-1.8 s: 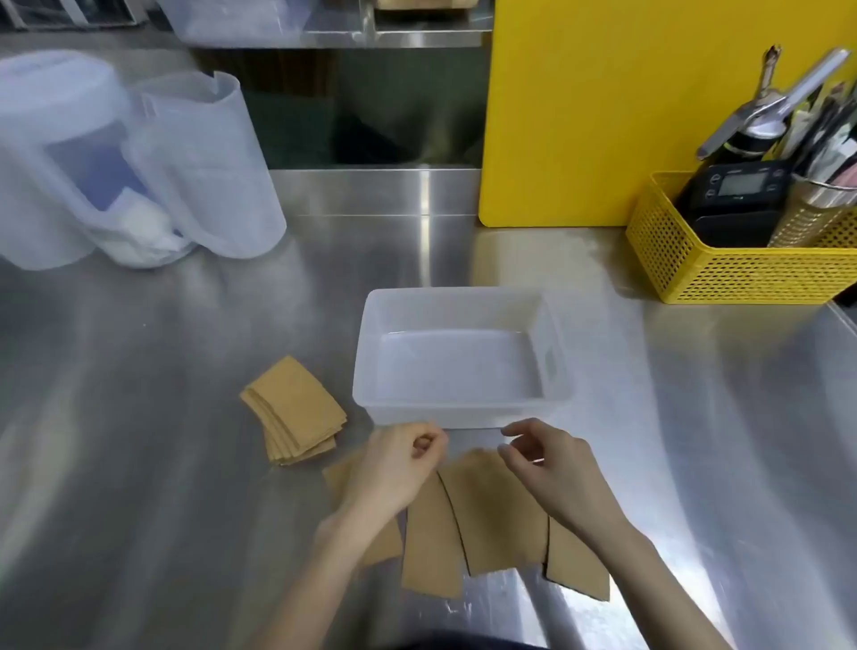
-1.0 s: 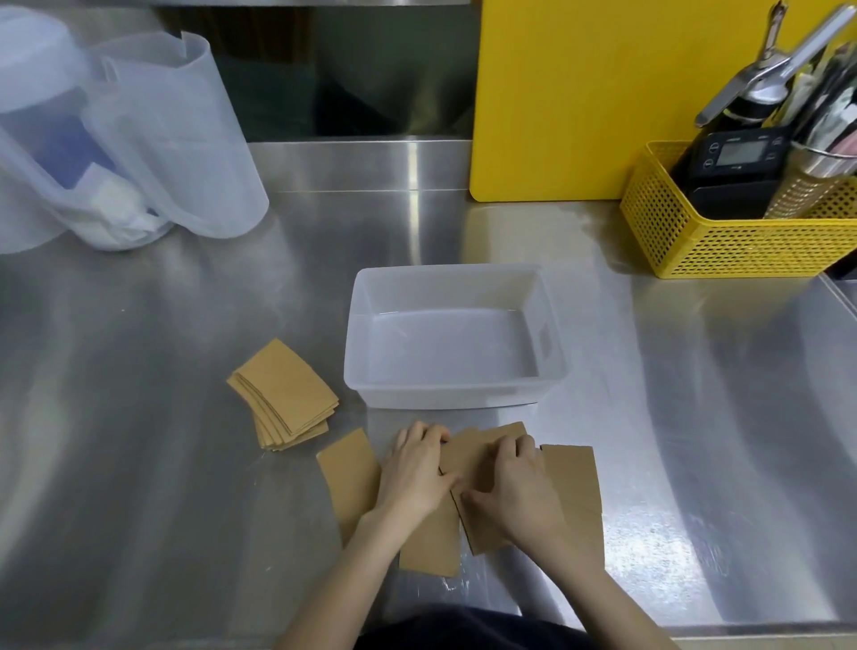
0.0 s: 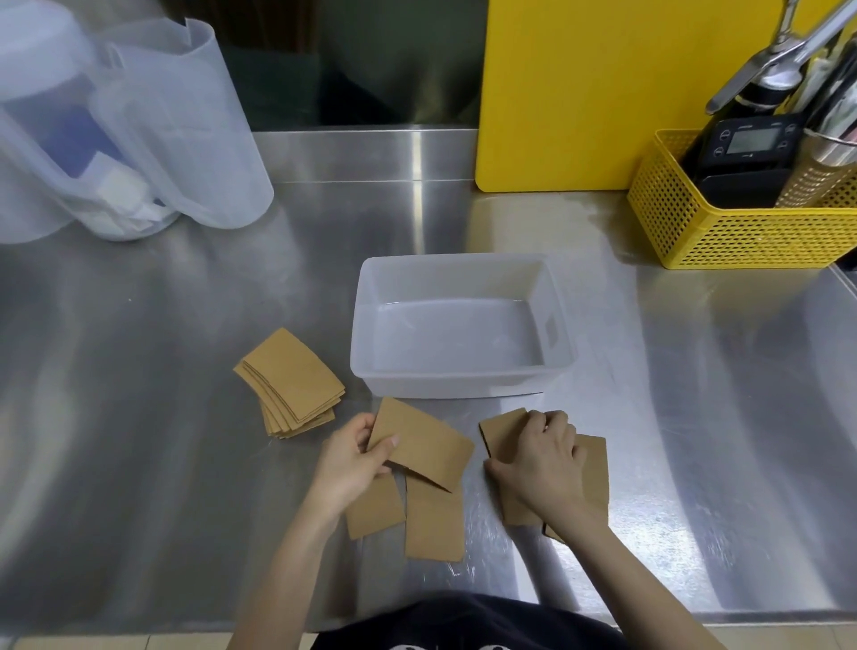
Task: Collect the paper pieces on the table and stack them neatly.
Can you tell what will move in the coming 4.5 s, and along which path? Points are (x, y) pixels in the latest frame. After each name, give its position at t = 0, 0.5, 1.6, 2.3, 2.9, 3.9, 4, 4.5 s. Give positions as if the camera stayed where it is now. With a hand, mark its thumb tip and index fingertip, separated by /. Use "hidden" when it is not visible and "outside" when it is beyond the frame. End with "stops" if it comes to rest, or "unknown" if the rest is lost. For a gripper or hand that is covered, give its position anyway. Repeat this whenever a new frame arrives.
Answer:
brown paper sleeve: (435, 515) (435, 515) (435, 515) (435, 515) (435, 515) (432, 504) (432, 503) (459, 466)
brown paper sleeve: (422, 442) (404, 435) (458, 452) (450, 449) hidden hidden hidden hidden
brown paper sleeve: (512, 465) (440, 432) hidden hidden hidden hidden hidden hidden
brown paper sleeve: (585, 485) (585, 485) (580, 480) (554, 456) (473, 460) (323, 462) (326, 461) (340, 456)
left hand: (394, 435)/(394, 425) (391, 428)/(400, 423) (418, 431)/(432, 435) (413, 428)/(427, 431) (430, 426)/(431, 421) (301, 430)/(313, 426) (302, 429)/(313, 424) (317, 422)/(327, 413)
right hand: (489, 452)/(527, 421) (435, 460)/(437, 381) (574, 460)/(593, 425) (542, 422)/(532, 396) (447, 411)/(441, 397) (435, 479)/(453, 433) (438, 476)/(453, 436) (451, 414)/(449, 399)

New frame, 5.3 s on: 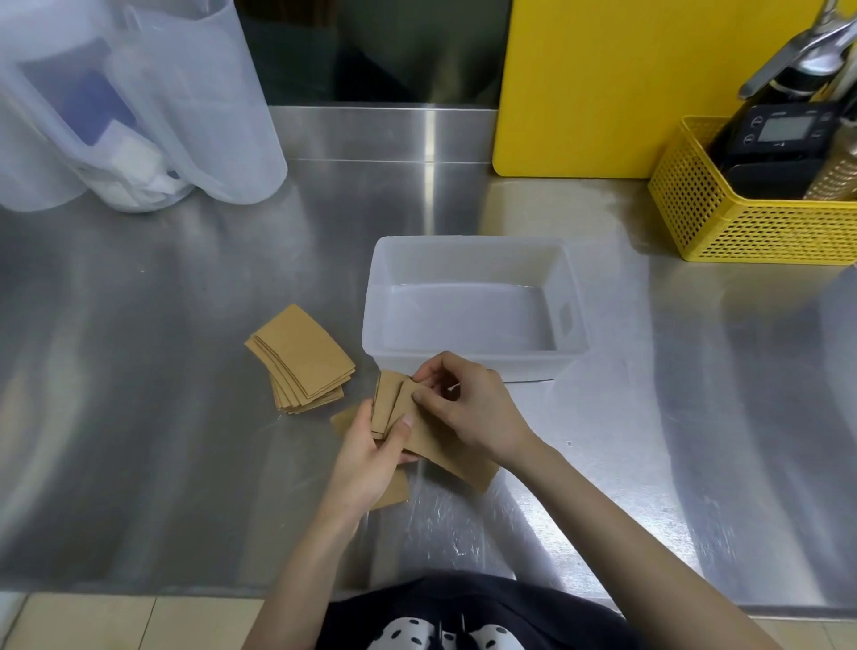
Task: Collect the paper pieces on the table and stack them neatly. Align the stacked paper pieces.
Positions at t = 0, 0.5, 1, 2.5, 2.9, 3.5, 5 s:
brown paper sleeve: (382, 480) (382, 480) (355, 445) (375, 418) (407, 410) (467, 430) (452, 425)
brown paper sleeve: (443, 437) (326, 431) (261, 436) hidden hidden hidden hidden
left hand: (407, 408)/(406, 393) (282, 418)/(285, 408) (217, 432)/(216, 425) (367, 409)/(367, 380) (374, 406)/(374, 379) (434, 434)/(432, 403) (411, 424)/(407, 406)
right hand: (417, 388)/(411, 379) (403, 391)/(395, 392) (339, 467)/(376, 412) (410, 455)/(376, 389) (445, 417)/(463, 359) (502, 436)/(500, 383) (498, 427)/(490, 408)

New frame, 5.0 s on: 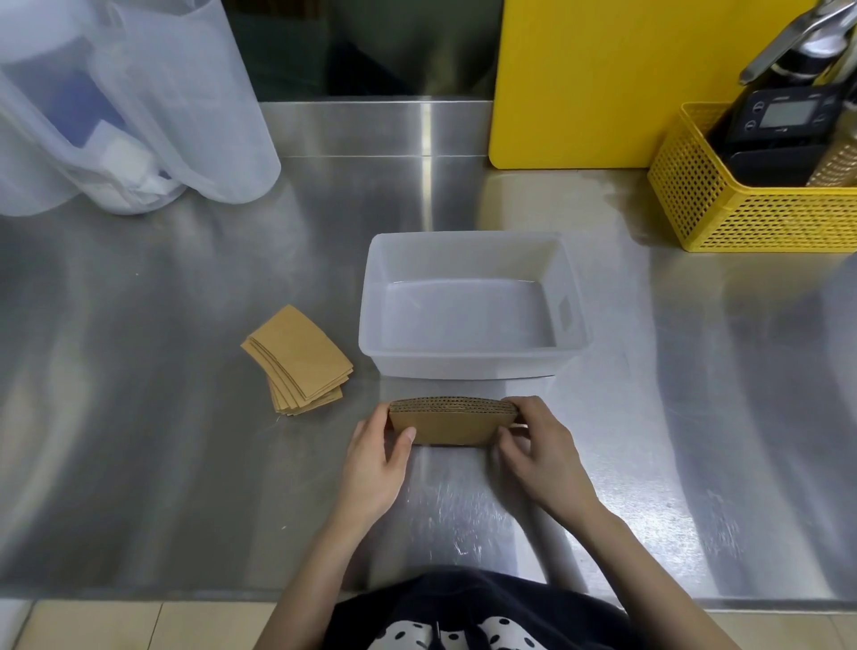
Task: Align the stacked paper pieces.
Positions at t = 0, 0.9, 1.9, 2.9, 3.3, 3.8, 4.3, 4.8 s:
stack of brown paper sleeves: (297, 358) (297, 358) (287, 346) (278, 356) (262, 366) (266, 366) (380, 392) (464, 399)
brown paper sleeve: (451, 425) (279, 332) hidden hidden hidden hidden hidden hidden
left hand: (410, 424)/(406, 405) (236, 312)/(235, 295) (274, 317)/(261, 297) (274, 349)/(285, 349) (259, 361)/(267, 354) (268, 367)/(258, 338) (386, 410)/(358, 352) (464, 440)/(441, 371)
right hand: (499, 425)/(490, 406) (315, 344)/(329, 339) (303, 335)/(318, 327) (264, 352)/(293, 354) (253, 369)/(296, 361) (268, 378)/(290, 338) (393, 420)/(387, 349) (455, 445)/(478, 358)

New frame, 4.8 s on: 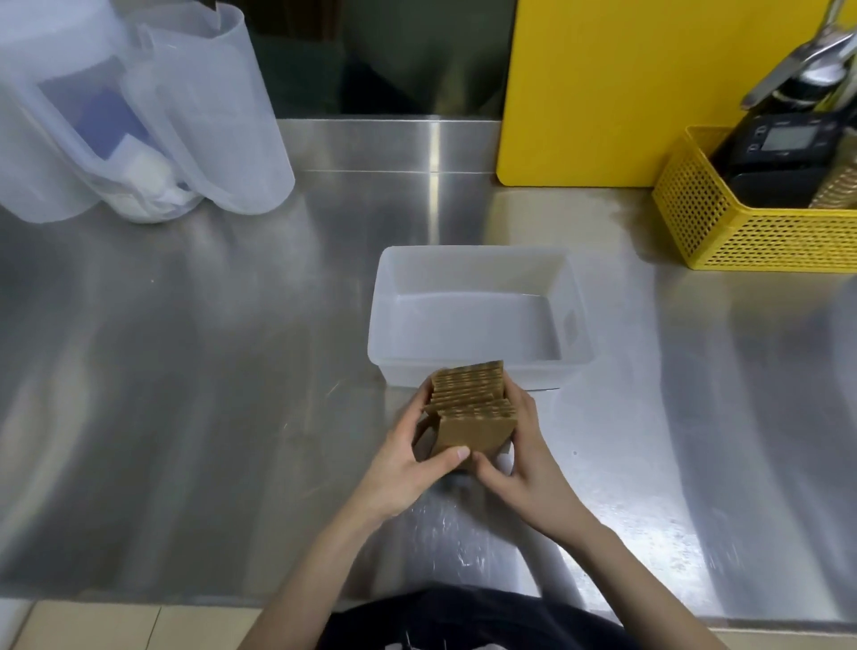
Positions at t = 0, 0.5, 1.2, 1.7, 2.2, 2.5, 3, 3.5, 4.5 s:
stack of brown paper sleeves: (470, 409) (462, 416) (460, 420) (459, 415) (461, 430) (470, 430) (449, 438) (451, 441) (453, 444)
left hand: (469, 450)/(447, 381) (477, 460)/(449, 388) (469, 459)/(434, 386) (470, 456)/(440, 374) (476, 477)/(447, 408) (482, 474)/(447, 395) (431, 475)/(400, 400) (428, 483)/(394, 391) (418, 477)/(398, 406)
right hand: (461, 454)/(484, 369) (453, 459)/(489, 379) (466, 466)/(490, 386) (461, 467)/(487, 388) (488, 480)/(488, 390) (494, 474)/(489, 388) (474, 475)/(476, 381) (484, 484)/(488, 387) (493, 481)/(488, 410)

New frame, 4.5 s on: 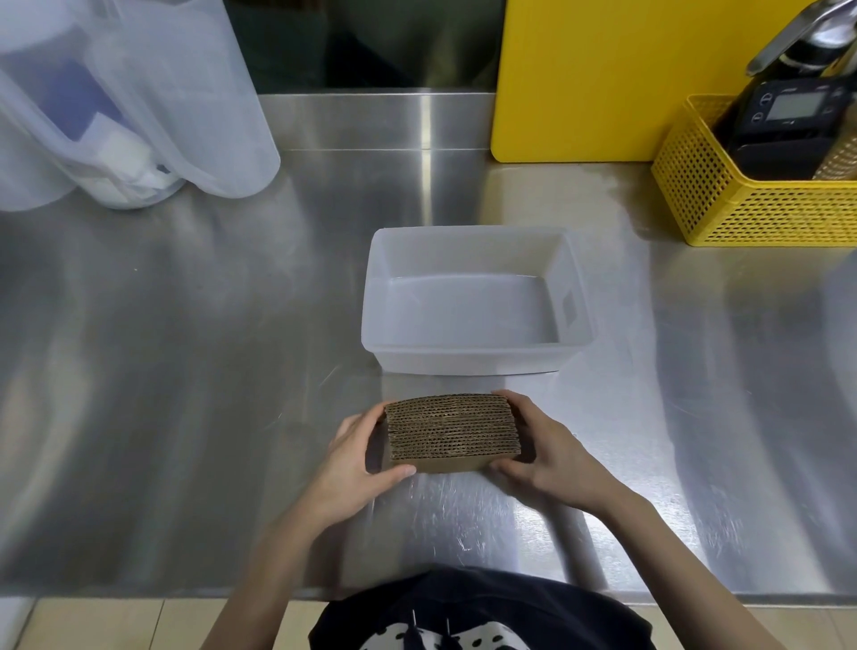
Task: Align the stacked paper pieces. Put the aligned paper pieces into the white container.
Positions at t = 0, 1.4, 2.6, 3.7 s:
stack of brown paper sleeves: (451, 430) (476, 400) (462, 258) (435, 292)
left hand: (416, 464)/(394, 393) (434, 430)/(428, 366) (454, 290)/(441, 299) (437, 311)/(423, 331)
right hand: (492, 466)/(486, 395) (516, 426)/(517, 356) (472, 224)/(475, 207) (432, 262)/(441, 266)

